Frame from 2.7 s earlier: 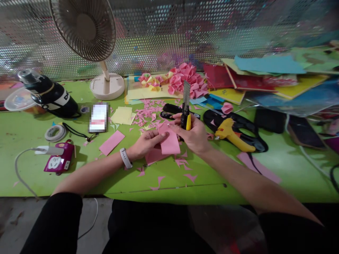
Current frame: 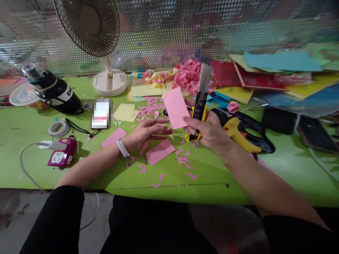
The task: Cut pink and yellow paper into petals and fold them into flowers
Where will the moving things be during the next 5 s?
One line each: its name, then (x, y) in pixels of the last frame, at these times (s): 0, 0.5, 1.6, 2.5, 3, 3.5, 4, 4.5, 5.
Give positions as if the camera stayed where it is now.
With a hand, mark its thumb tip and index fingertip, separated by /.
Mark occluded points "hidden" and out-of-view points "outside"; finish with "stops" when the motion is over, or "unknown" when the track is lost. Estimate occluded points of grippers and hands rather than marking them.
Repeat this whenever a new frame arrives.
yellow and black utility knife: (200, 107) (175, 118) (175, 121) (175, 122) (176, 121) (185, 112) (181, 120) (194, 116) (198, 119)
pink paper piece: (176, 108) (146, 107) (143, 107) (147, 110) (148, 111) (151, 114) (164, 130) (173, 113) (162, 121)
pink paper strip: hidden hidden hidden hidden hidden hidden (170, 139) (161, 133) (162, 139)
left hand: (166, 128)/(168, 123) (147, 107)/(149, 108) (149, 110)/(148, 108) (152, 113)/(151, 112) (153, 116)/(152, 113) (156, 119)/(156, 117) (168, 136)/(164, 132) (164, 123)/(161, 117) (156, 111)/(157, 116)
right hand: (181, 120)/(179, 108) (175, 123)/(169, 115) (173, 125)/(177, 116) (173, 125)/(176, 117) (174, 124)/(177, 116) (180, 118)/(184, 110) (169, 126)/(174, 121) (180, 116)/(182, 110) (180, 127)/(176, 121)

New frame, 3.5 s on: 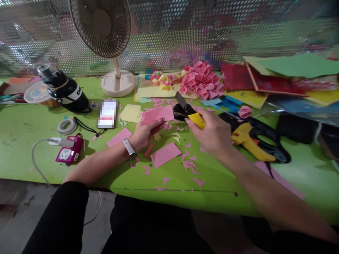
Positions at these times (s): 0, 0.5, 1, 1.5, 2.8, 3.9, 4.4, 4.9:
yellow and black utility knife: (193, 114) (188, 122) (203, 119) (207, 122) (194, 124) (201, 120) (203, 123) (195, 125)
pink paper piece: (158, 115) (170, 132) (181, 115) (169, 123) (175, 128) (175, 128) (178, 135) (176, 126)
pink paper strip: hidden (177, 142) (168, 135) stops
left hand: (163, 120)/(163, 119) (174, 138)/(171, 134) (171, 125)/(168, 119) (164, 113)/(164, 118) (174, 126)/(172, 131) (176, 129)/(176, 131) (183, 143)/(181, 137) (180, 137)/(177, 130)
right hand: (187, 121)/(192, 112) (176, 128)/(181, 123) (188, 118)/(190, 112) (187, 130)/(184, 123) (177, 131)/(185, 132) (181, 128)/(187, 128) (181, 132)/(188, 133) (175, 134)/(189, 137)

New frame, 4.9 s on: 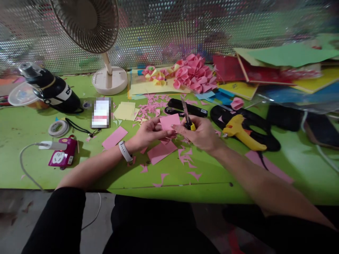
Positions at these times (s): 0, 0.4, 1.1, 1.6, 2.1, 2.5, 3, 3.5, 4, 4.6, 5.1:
yellow and black utility knife: (189, 120) (192, 121) (190, 117) (177, 123) stops
pink paper piece: (170, 123) (170, 120) (155, 111) (148, 106) (149, 107) (150, 109) (154, 112) (156, 112) (156, 112) (158, 115) (158, 114)
left hand: (175, 133)/(172, 126) (173, 132)/(172, 122) (157, 113)/(158, 114) (148, 107)/(150, 107) (150, 109)/(151, 109) (156, 112)/(154, 114) (161, 116)/(161, 118) (162, 118)/(163, 119) (161, 117)/(159, 118) (161, 116)/(162, 122) (161, 116)/(161, 122)
right hand: (170, 130)/(184, 133) (173, 130)/(183, 131) (176, 123)/(183, 125) (173, 126)/(177, 121) (174, 125)/(178, 120) (175, 124)/(182, 118) (173, 124)/(180, 120) (174, 124)/(181, 119) (173, 124)/(180, 120) (173, 125)/(179, 122) (174, 123)/(181, 119)

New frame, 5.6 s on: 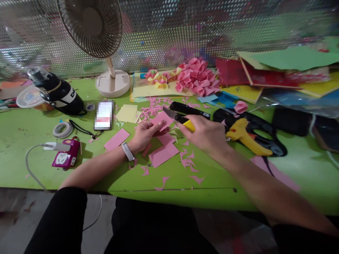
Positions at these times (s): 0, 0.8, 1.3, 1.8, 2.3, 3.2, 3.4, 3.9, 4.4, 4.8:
yellow and black utility knife: (184, 121) (168, 133) (174, 129) (182, 126) (182, 128) (192, 128) stops
pink paper piece: (163, 121) (138, 102) (140, 106) (156, 131) stops
pink paper strip: (166, 139) (166, 139) (163, 128) (168, 124) (156, 123) (165, 129) (166, 128) (166, 129) stops
pink paper strip: (164, 155) (164, 155) (163, 147) stops
left hand: (166, 123)/(164, 129) (144, 99)/(137, 110) (145, 104)/(139, 113) (165, 118)/(162, 120) (165, 123)/(167, 124) (171, 130)/(175, 129) (171, 131)/(176, 131) (171, 130)/(174, 132) (171, 130)/(175, 131) (170, 129)/(173, 133)
right hand: (179, 124)/(185, 119) (163, 140)/(169, 141) (171, 134)/(174, 134) (172, 131)/(178, 129) (173, 135)/(176, 131) (173, 132)/(181, 133) stops

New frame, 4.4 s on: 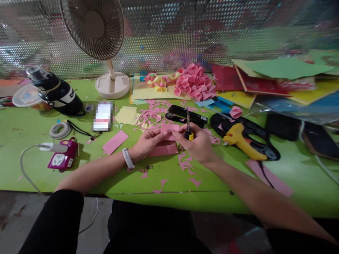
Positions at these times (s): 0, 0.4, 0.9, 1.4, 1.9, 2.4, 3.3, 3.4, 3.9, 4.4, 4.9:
yellow and black utility knife: (189, 131) (189, 131) (195, 127) (201, 126) (191, 129) (191, 129) (186, 126) (178, 130) stops
pink paper strip: (169, 131) (169, 131) (171, 137) (175, 136) (170, 127) (168, 130) (157, 116) (154, 114) (152, 111) (156, 115) (157, 118)
left hand: (170, 132)/(174, 133) (170, 132)/(172, 135) (177, 144)/(177, 142) (178, 144)/(178, 141) (176, 135)/(172, 138) (176, 142)/(175, 143) (156, 117)/(158, 119) (153, 115)/(154, 115) (150, 113)/(151, 112) (156, 117)/(152, 120) (160, 119)/(154, 126)
right hand: (173, 133)/(179, 136) (172, 134)/(181, 136) (175, 132)/(181, 135) (178, 129)/(186, 134) (173, 137)/(181, 139) (172, 142)/(180, 142) (179, 131)/(184, 137) (177, 132)/(179, 138) (177, 131)/(180, 129) (175, 131)/(180, 126) (174, 131)/(179, 127)

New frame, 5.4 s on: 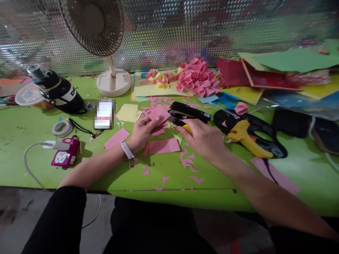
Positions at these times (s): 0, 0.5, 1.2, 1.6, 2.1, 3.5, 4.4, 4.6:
yellow and black utility knife: (182, 124) (181, 124) (181, 125) (182, 124) (195, 115) (205, 126) (196, 124) (195, 125)
pink paper strip: (159, 115) (160, 116) (164, 121) (164, 122) (165, 122) hidden hidden hidden
pink paper strip: (164, 146) (164, 146) (164, 146) (164, 146) (164, 146) (173, 125) stops
left hand: (163, 117)/(159, 124) (164, 120)/(161, 124) (162, 116)/(161, 125) (161, 117)/(161, 127) (164, 117)/(159, 128) (163, 116)/(163, 120) (171, 124)/(176, 130) (176, 134)/(176, 135)
right hand: (176, 128)/(182, 124) (176, 128)/(181, 124) (176, 128)/(181, 125) (177, 127)/(183, 124) (187, 118)/(193, 115) (186, 128)/(187, 124) (177, 130)/(181, 132) (177, 129)/(181, 134)

